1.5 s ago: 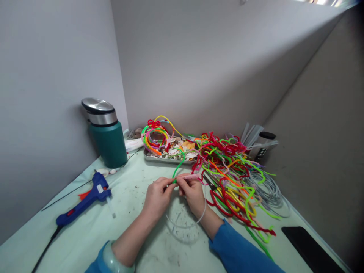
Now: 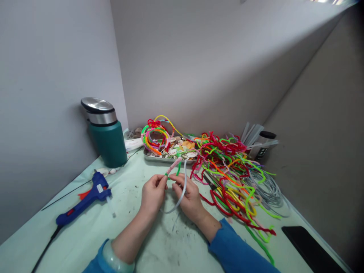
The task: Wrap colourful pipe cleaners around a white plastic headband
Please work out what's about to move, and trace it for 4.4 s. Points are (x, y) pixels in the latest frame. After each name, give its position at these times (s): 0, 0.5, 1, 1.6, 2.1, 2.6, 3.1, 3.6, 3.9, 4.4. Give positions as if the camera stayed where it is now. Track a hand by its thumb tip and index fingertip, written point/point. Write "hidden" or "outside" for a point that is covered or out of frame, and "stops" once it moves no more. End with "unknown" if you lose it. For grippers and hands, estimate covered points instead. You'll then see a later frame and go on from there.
white plastic headband with pink wrapping: (176, 163) (176, 165) (176, 165) (181, 170) (180, 170) (180, 170) (181, 172) (186, 177) (188, 181) (190, 180)
green pipe cleaner: (181, 157) (185, 152) (183, 153) (194, 161) (193, 164) (190, 162) (167, 148) (173, 149) (177, 149) (170, 156)
left hand: (168, 175)/(167, 181) (168, 177)/(167, 184) (167, 176)/(166, 184) (168, 181)/(172, 179) (166, 182)/(170, 181) (165, 182)/(170, 184) (166, 178)/(167, 190) (170, 180)/(168, 188) (172, 180)/(170, 191) (173, 178)/(171, 188)
right hand: (176, 186)/(169, 178) (177, 184)/(170, 180) (175, 185)/(168, 181) (174, 186)/(168, 180) (172, 189)/(165, 182) (173, 190)/(166, 179) (172, 188)/(167, 187) (174, 180)/(172, 183) (178, 177)/(176, 182) (179, 178)/(177, 182)

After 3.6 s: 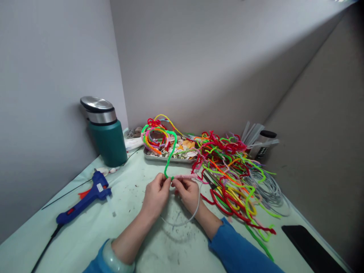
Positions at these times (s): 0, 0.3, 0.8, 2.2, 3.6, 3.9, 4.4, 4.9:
white plastic headband with pink wrapping: (186, 177) (188, 180) (190, 179) (189, 182) (193, 179) (201, 191) (185, 173) (183, 172)
green pipe cleaner: (173, 148) (177, 148) (170, 155) (170, 153) (173, 161) (190, 158) (199, 166) (201, 171)
left hand: (170, 179)/(168, 187) (173, 179)/(170, 190) (173, 177)/(172, 187) (170, 178)/(171, 179) (175, 181)/(178, 184) (181, 188)/(186, 190) (170, 177)/(171, 182) (169, 176)/(171, 183)
right hand: (175, 179)/(172, 183) (178, 177)/(176, 181) (179, 177)/(177, 181) (177, 178)/(175, 179) (179, 177)/(176, 187) (180, 178)/(181, 185) (176, 180)/(173, 183) (174, 181)/(172, 180)

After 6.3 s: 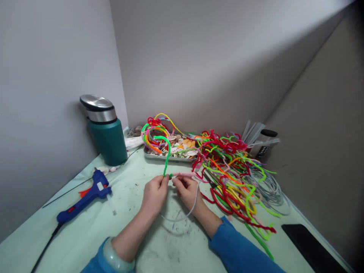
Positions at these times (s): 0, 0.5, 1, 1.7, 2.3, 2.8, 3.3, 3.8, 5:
white plastic headband with pink wrapping: (184, 174) (189, 178) (190, 178) (190, 175) (191, 175) (190, 175) (204, 197) (195, 180) (182, 167)
green pipe cleaner: (169, 150) (172, 146) (164, 156) (171, 146) (163, 160) (164, 160) (179, 161) (196, 168) (201, 175)
left hand: (168, 176)/(169, 185) (171, 174)/(173, 184) (171, 174)/(173, 185) (170, 175)/(169, 174) (171, 178)/(174, 175) (171, 177)/(174, 177) (182, 191)/(190, 187) (176, 180)/(180, 180) (170, 175)/(171, 182)
right hand: (174, 179)/(174, 183) (180, 175)/(177, 176) (180, 176)/(176, 176) (182, 173)/(178, 173) (182, 174)/(178, 173) (179, 176)/(176, 174) (182, 175)/(179, 183) (182, 175)/(182, 178) (177, 178)/(174, 177)

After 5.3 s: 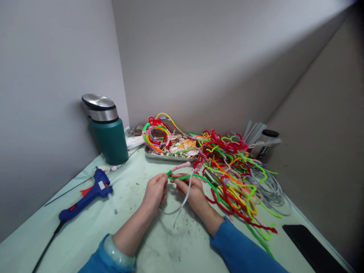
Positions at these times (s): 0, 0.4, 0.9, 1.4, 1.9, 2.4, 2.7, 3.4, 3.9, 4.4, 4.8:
white plastic headband with pink wrapping: (181, 166) (184, 170) (185, 173) (186, 174) (191, 179) (192, 179) (192, 179) (194, 175) stops
green pipe cleaner: (200, 177) (199, 177) (194, 177) (170, 183) (164, 181) (161, 153) (162, 160) (162, 154) (167, 152) (168, 163) (172, 165)
left hand: (170, 175)/(167, 184) (170, 173)/(169, 181) (169, 178)/(173, 173) (169, 178)/(172, 176) (173, 179)/(175, 186) (175, 175)/(175, 187) (174, 176)/(175, 188) (172, 176)/(171, 175) (170, 179)/(176, 171) stops
right hand: (176, 180)/(173, 177) (174, 181)/(171, 178) (176, 181)/(172, 176) (175, 182)/(171, 182) (180, 175)/(178, 175) (181, 176)/(178, 176) (180, 177)/(177, 177) (184, 172)/(181, 169) (184, 172)/(180, 170) stops

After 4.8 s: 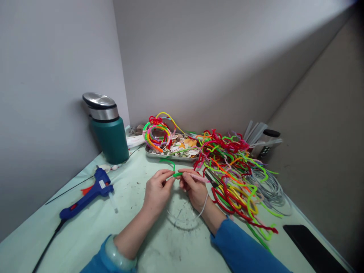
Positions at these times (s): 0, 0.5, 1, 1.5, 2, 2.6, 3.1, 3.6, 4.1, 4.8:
white plastic headband with pink wrapping: (194, 175) (187, 166) (182, 162) (182, 163) (187, 172) (188, 176) (188, 175) (192, 177) stops
green pipe cleaner: (173, 165) (173, 169) (193, 176) (195, 176) (194, 181) (190, 191) (184, 192) (181, 195) (160, 185) (155, 177)
left hand: (174, 177)/(177, 173) (167, 172)/(168, 170) (171, 171)/(171, 174) (172, 173)/(171, 178) (169, 176)/(173, 175) (168, 181)/(173, 173) (171, 177)/(174, 175) (174, 175)/(174, 188) (172, 172)/(178, 185) (163, 167)/(179, 186)
right hand: (185, 173)/(180, 171) (179, 177)/(175, 178) (179, 177)/(175, 172) (178, 177)/(174, 174) (176, 180)/(172, 176) (175, 184)/(168, 177) (176, 179)/(175, 180) (180, 175)/(177, 175) (181, 176)/(177, 174) (183, 175)/(178, 174)

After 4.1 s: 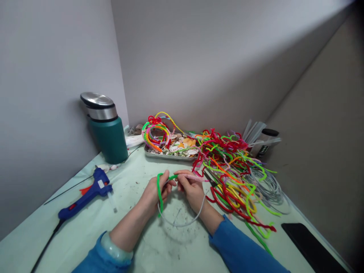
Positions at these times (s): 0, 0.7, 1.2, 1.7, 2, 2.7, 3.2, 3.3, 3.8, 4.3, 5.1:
white plastic headband with pink wrapping: (193, 177) (193, 175) (193, 174) (196, 175) (196, 175) (194, 178) (184, 169) (183, 172) (184, 167) (175, 159) (183, 164)
green pipe cleaner: (159, 184) (154, 176) (157, 174) (158, 169) (160, 168) (161, 166) (165, 167) (168, 164) (176, 166) (184, 168) (193, 175)
left hand: (171, 171)/(177, 184) (162, 167)/(178, 185) (175, 174)/(176, 183) (174, 176)/(173, 177) (172, 178)/(176, 173) (172, 178)/(176, 175) (172, 172)/(174, 169) (174, 172)/(176, 169) (173, 172)/(175, 170) (169, 171)/(170, 175) (175, 176)/(174, 180)

